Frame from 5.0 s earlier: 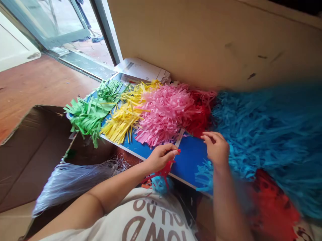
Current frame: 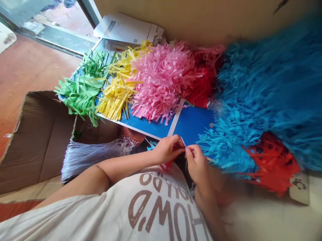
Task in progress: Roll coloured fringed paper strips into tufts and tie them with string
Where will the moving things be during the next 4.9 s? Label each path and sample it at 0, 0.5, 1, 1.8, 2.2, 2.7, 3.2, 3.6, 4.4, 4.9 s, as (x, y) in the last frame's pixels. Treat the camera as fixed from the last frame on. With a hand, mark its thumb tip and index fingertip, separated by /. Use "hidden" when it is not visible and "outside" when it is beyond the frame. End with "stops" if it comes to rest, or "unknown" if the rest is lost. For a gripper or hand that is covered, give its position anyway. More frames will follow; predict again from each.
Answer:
red fringed paper tuft: (167, 163) (166, 159) (165, 156) stops
pink fringed paper strip: hidden hidden hidden (158, 13) (191, 95) (190, 124) (190, 123) (189, 122) (194, 121) (191, 120)
white string: (185, 146) (235, 160) (251, 156) stops
left hand: (185, 149)/(183, 147) (178, 157)/(178, 159) (178, 121)/(180, 121) (146, 4)/(149, 5) (182, 102)/(188, 100) (182, 137)/(188, 134) (178, 124)/(182, 124) (182, 117)/(179, 119) (188, 118)/(186, 119) (185, 123)/(183, 122)

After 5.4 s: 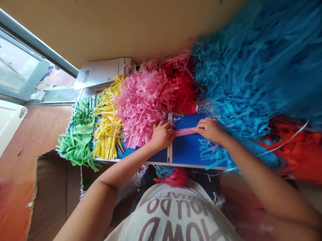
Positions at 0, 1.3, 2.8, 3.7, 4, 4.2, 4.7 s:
left hand: (177, 132)/(174, 134) (179, 131)/(180, 132) (180, 132)/(178, 133) (176, 132)/(173, 132) (174, 131)/(172, 132) (178, 133)/(180, 132) (182, 131)/(181, 132)
right hand: (194, 128)/(197, 131) (191, 133)/(192, 133) (189, 127)/(190, 130) (195, 130)/(196, 132) (196, 129)/(197, 131) (195, 128)/(194, 129) (187, 130)/(187, 133)

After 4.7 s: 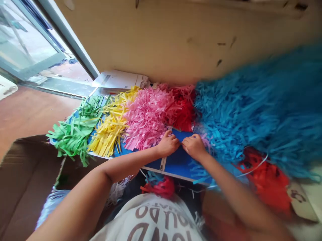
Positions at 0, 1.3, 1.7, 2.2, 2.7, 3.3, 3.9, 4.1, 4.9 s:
pink fringed paper strip: (181, 143) (173, 158) (160, 155) (167, 154) (165, 166) (169, 169) (168, 169) (168, 170) (163, 164)
left hand: (179, 143)/(177, 144) (174, 147)/(176, 145) (162, 132)/(162, 138) (172, 146)/(172, 148) (178, 161)/(180, 159) (182, 166)/(182, 165) (183, 167)/(184, 166) stops
right hand: (183, 143)/(183, 145) (174, 144)/(177, 144) (186, 122)/(186, 121) (182, 142)/(182, 140) (184, 160)/(189, 158) (185, 166)/(187, 164) (186, 168)/(188, 165) (187, 168)/(190, 166) (188, 167)/(186, 167)

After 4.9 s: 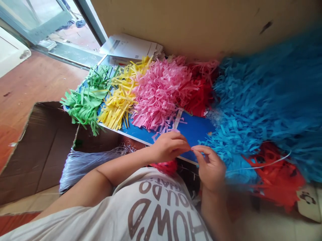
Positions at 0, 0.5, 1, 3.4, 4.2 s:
pink fringed paper strip: (169, 144) (176, 157) (176, 156) (164, 164) (164, 164)
white string: (261, 167) (261, 167) (227, 170) hidden hidden
left hand: (190, 150)/(191, 151) (192, 149)/(192, 150) (199, 147)/(199, 148) (129, 100)/(126, 96) (129, 99)/(133, 98)
right hand: (195, 151)/(193, 150) (211, 149)/(210, 145) (272, 141)/(265, 140) unknown

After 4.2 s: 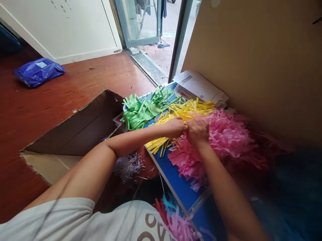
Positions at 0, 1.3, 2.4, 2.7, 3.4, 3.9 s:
yellow fringed paper strip: hidden (182, 121) (183, 123) (184, 123) (180, 118) (178, 110)
left hand: (180, 132)/(183, 131) (177, 121)/(178, 121) (184, 127)/(179, 120) (182, 126)/(180, 122) (181, 112)/(180, 112) (186, 76)/(186, 76)
right hand: (191, 128)/(190, 122) (190, 128)/(188, 128) (191, 128)/(192, 127) (191, 128)/(192, 127) (173, 130)/(180, 121) (171, 130)/(179, 126)

